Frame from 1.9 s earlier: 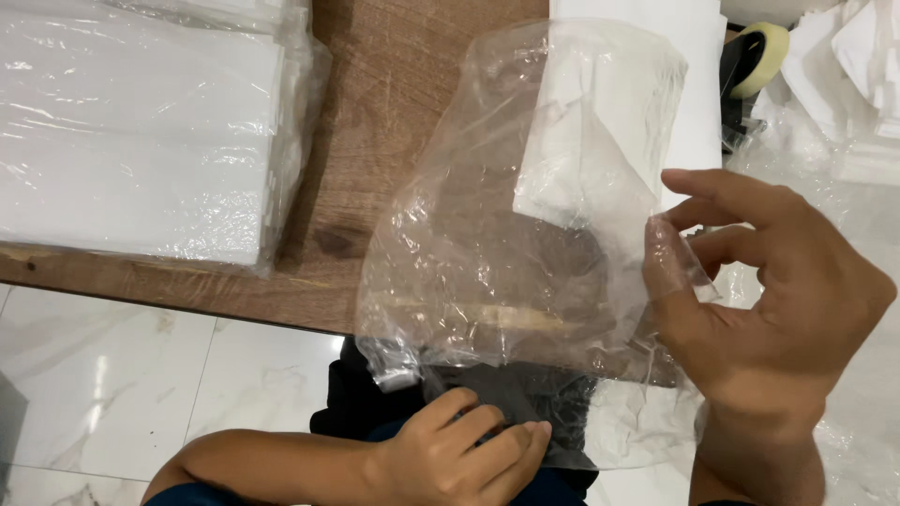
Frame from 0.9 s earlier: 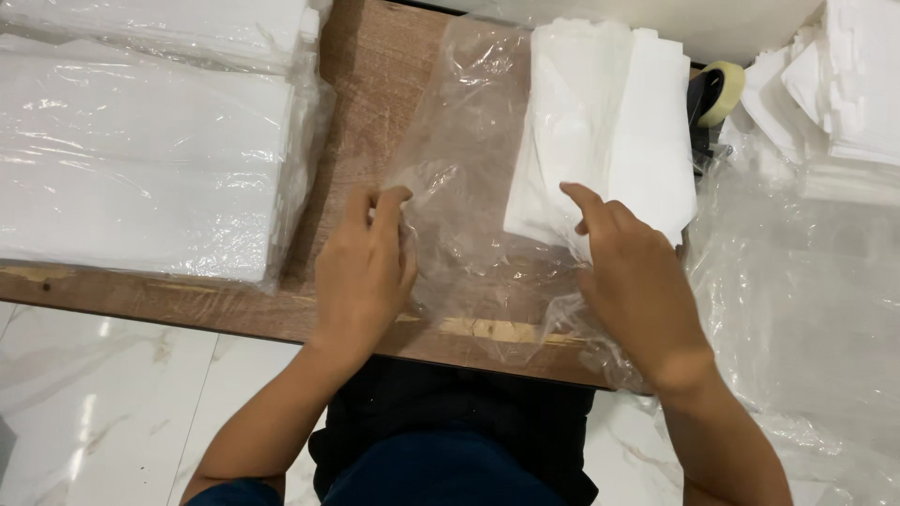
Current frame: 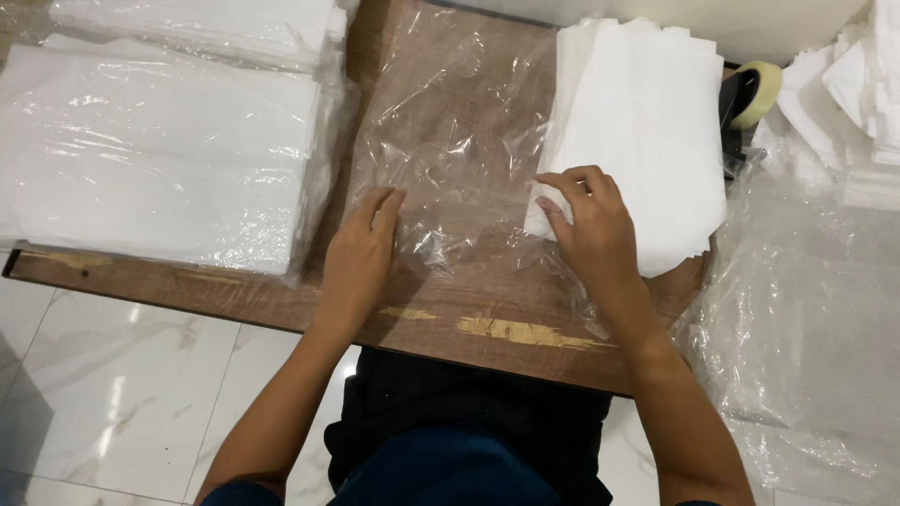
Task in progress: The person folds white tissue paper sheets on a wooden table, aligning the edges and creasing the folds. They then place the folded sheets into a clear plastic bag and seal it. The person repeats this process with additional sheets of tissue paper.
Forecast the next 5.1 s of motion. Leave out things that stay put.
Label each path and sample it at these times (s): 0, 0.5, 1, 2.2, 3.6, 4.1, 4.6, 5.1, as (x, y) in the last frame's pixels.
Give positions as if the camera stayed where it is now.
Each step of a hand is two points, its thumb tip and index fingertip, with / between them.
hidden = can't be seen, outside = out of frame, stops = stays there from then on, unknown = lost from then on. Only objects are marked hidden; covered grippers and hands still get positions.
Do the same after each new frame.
clear plastic bag: (464, 148) (457, 154) (453, 148) (455, 150) (479, 126) stops
white pointed sheet with handles: (640, 143) (640, 143) (640, 143) (640, 143) (640, 143) (640, 143) (629, 143) (651, 163)
left hand: (390, 230)/(399, 194) (446, 268)/(458, 222) (439, 267)/(447, 227) (452, 278)/(444, 282) (487, 388)/(466, 329) (575, 308)/(592, 259) (646, 266)/(660, 240) (598, 192)/(611, 201)
right hand: (545, 202)/(544, 181) (417, 221)/(432, 208) (404, 125)/(425, 89) (393, 58)/(408, 31) (639, 280)/(646, 231) (667, 276)/(661, 254) (646, 263)/(666, 246) (674, 258)/(622, 228)

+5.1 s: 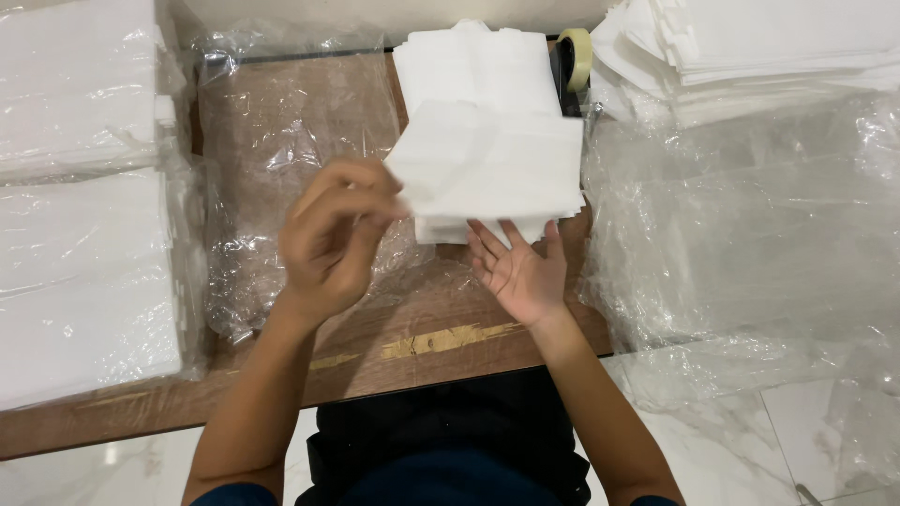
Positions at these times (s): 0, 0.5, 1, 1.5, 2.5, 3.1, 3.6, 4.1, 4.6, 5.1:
white pointed sheet with handles: (485, 152) (354, 252) (416, 265) (419, 270) (425, 273) (419, 279) (429, 258) (435, 241) (432, 245) (427, 244)
left hand: (386, 206)/(400, 210) (65, 229)/(41, 215) (247, 269)/(239, 263) (364, 293)/(356, 265) (413, 327)/(414, 297) (393, 334)/(422, 316) (400, 300)/(409, 247) (403, 225)/(405, 198) (398, 221)/(384, 195) (397, 224)/(401, 200)
right hand: (545, 228)/(495, 215) (524, 242)/(544, 204) (619, 282)/(639, 239) (511, 294)/(502, 267) (479, 350)/(447, 289) (474, 269)/(452, 260) (475, 266)/(457, 237) (472, 242)/(472, 198) (477, 224)/(481, 199) (417, 256)/(430, 203)

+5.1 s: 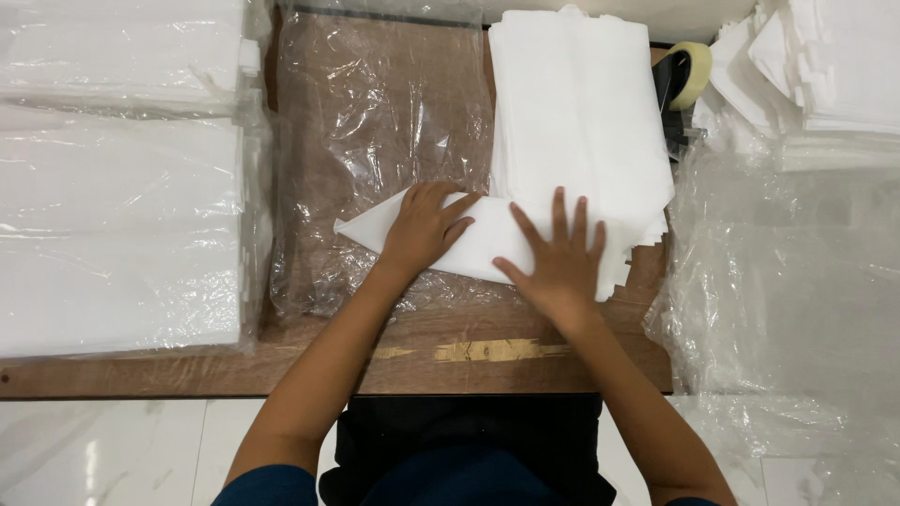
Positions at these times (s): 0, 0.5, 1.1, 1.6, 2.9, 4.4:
clear plastic bag: (382, 148) (382, 148) (382, 148) (382, 148) (400, 153) (404, 159)
white pointed sheet with handles: (482, 239) (482, 235) (483, 238) (481, 284) (519, 370) (434, 303)
left hand: (470, 219)/(478, 195) (442, 224)/(453, 209) (413, 216)/(404, 192) (458, 285)/(463, 287) (398, 240)/(396, 236) (405, 320)/(411, 308)
right hand: (494, 260)/(516, 206) (533, 248)/(555, 203) (542, 256)/(566, 210) (593, 317)/(581, 294) (567, 418)/(532, 351) (510, 388)/(532, 322)

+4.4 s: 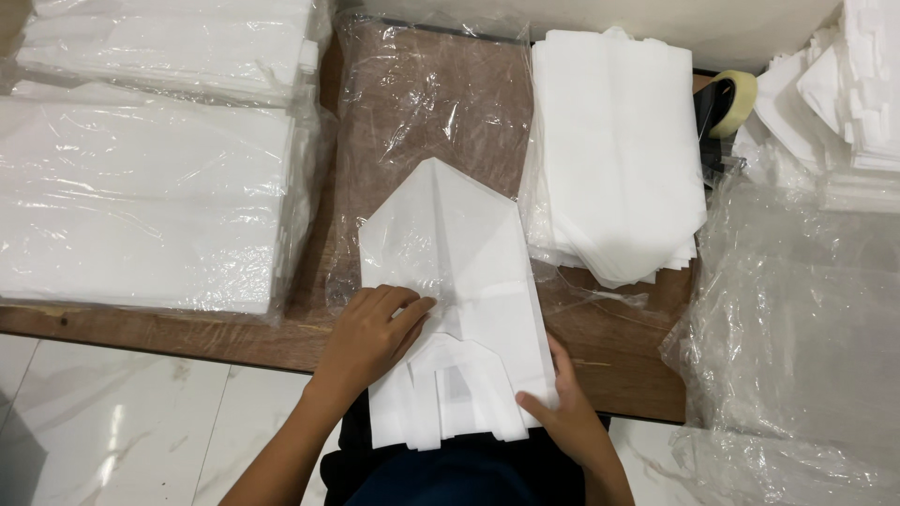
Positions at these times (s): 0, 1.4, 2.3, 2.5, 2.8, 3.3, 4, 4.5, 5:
white pointed sheet with handles: (450, 302) (461, 226) (433, 194) (429, 190) (433, 167) (430, 153) (430, 137) (423, 138) (426, 144)
left hand: (421, 314)/(427, 302) (424, 348)/(440, 311) (418, 302)/(420, 291) (425, 304)/(426, 298) (427, 310)/(429, 300) (444, 319)/(456, 295) (443, 322)/(456, 299) (438, 317)/(451, 294) (443, 317)/(453, 285)
right hand: (516, 394)/(545, 332) (511, 344)/(524, 310) (475, 340)/(483, 306) (448, 340)/(431, 316) (437, 327)/(436, 283) (423, 308)/(424, 260) (423, 261)/(420, 209) (414, 257)/(421, 217) (436, 282)/(439, 227)

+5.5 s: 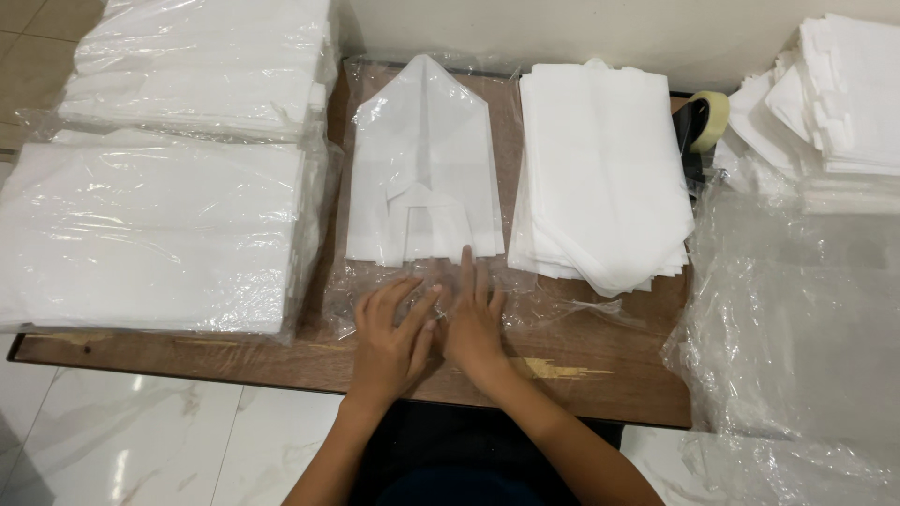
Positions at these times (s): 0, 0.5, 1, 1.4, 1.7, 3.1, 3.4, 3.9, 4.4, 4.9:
white pointed sheet with handles: (603, 171) (603, 171) (603, 171) (603, 171) (603, 171) (612, 180) (601, 170) (663, 104) (532, 188) (546, 237)
left hand: (435, 321)/(442, 288) (450, 311)/(454, 265) (592, 254)/(599, 237) (629, 175)/(631, 146) (655, 148)/(636, 109) (586, 267)/(602, 256) (582, 243)/(584, 227) (545, 114)/(569, 100) (419, 189)/(425, 191) (441, 260)/(421, 287)
right hand: (428, 323)/(437, 262) (581, 266)/(590, 233) (578, 255)/(597, 215) (574, 249)/(597, 216) (576, 250)/(598, 215) (613, 284)/(622, 265) (616, 270)/(634, 251) (676, 224)/(745, 209) (680, 230)/(743, 213) (709, 242)/(826, 214)

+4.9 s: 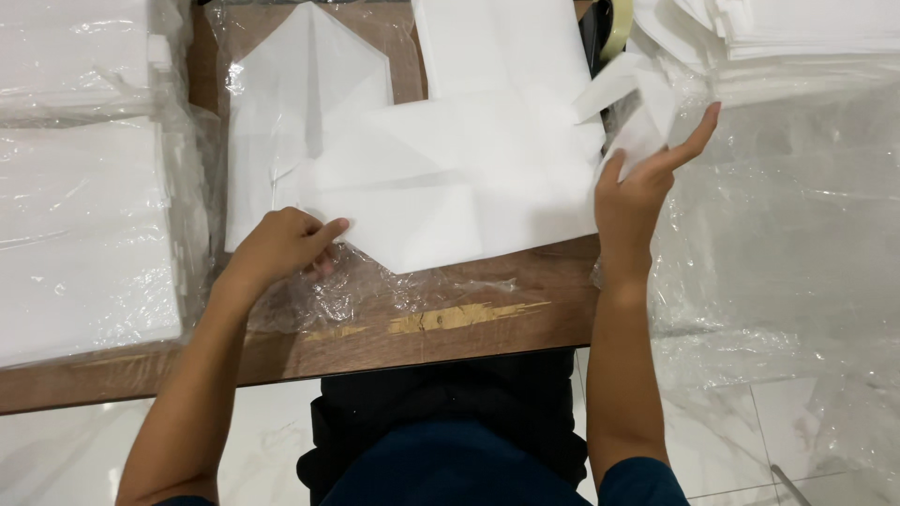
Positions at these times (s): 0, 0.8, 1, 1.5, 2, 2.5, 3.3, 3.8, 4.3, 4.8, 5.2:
white pointed sheet with handles: (453, 180) (463, 186) (459, 188) (457, 185) (453, 180) (459, 196) (463, 224) (468, 204) (449, 165) (407, 177) (445, 172)
left hand: (347, 225)/(335, 258) (430, 200)/(408, 151) (386, 206)/(360, 162) (382, 174)/(353, 137) (372, 158)/(371, 119) (369, 187)/(369, 170) (389, 278)/(415, 234) (390, 261)/(416, 212) (384, 174)/(368, 146) (343, 154)/(342, 130) (346, 175)/(323, 156)
right hand: (619, 157)/(721, 107) (490, 166)/(501, 131) (489, 168)/(500, 131) (530, 157)/(517, 126) (503, 178)/(482, 109) (501, 175)/(463, 99) (507, 256)/(482, 236) (517, 228)/(500, 216) (519, 173)/(516, 158) (490, 208)/(479, 189) (545, 168)/(532, 145)

